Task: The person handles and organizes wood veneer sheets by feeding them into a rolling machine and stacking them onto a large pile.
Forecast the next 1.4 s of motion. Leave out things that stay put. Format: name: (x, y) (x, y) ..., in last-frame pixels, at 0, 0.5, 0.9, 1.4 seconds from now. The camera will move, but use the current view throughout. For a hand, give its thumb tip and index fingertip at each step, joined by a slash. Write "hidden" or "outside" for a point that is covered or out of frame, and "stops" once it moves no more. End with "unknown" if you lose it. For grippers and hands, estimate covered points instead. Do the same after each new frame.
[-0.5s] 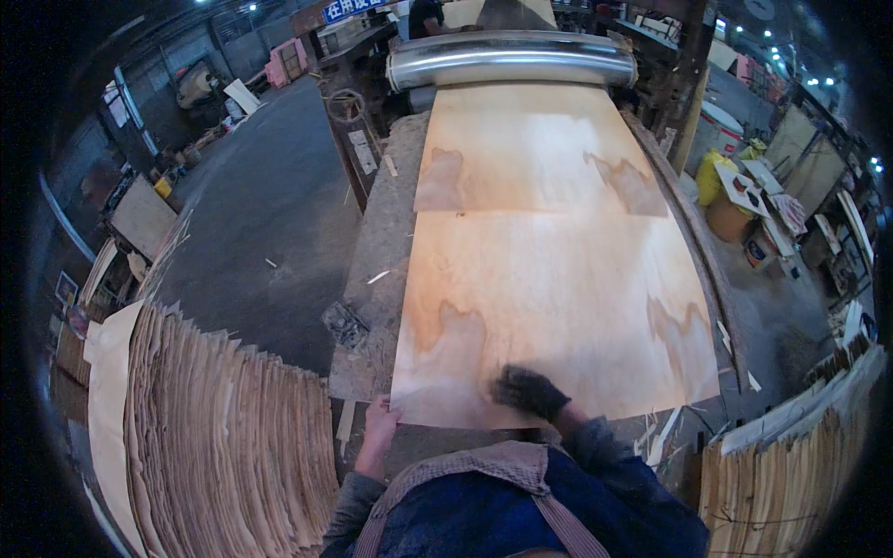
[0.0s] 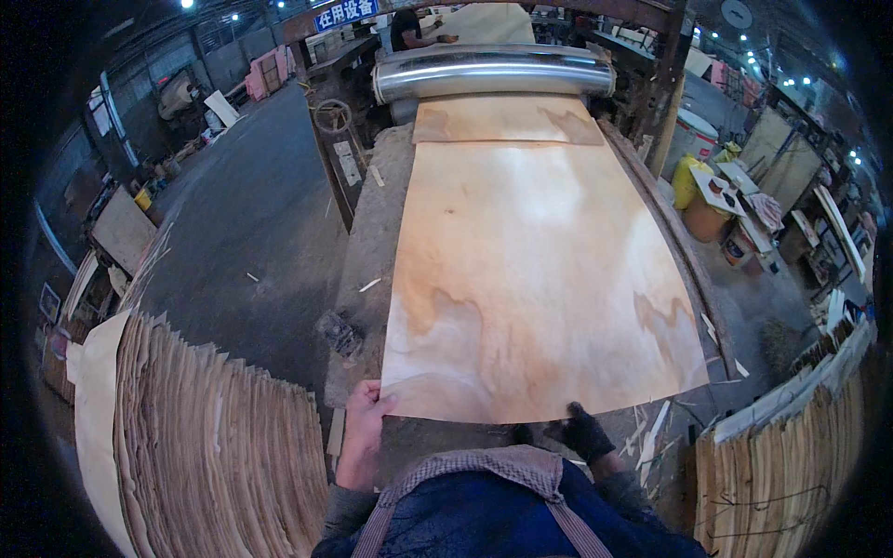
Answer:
light wood veneer sheet: (530, 262) (533, 223) (529, 183) (513, 134)
left hand: (393, 397)/(387, 386) (408, 415)/(388, 397) (420, 424)/(394, 402) (425, 423)/(399, 406)
right hand: (571, 403)/(558, 410) (554, 344)/(547, 347) (542, 285)/(532, 280) (676, 310)/(684, 301)

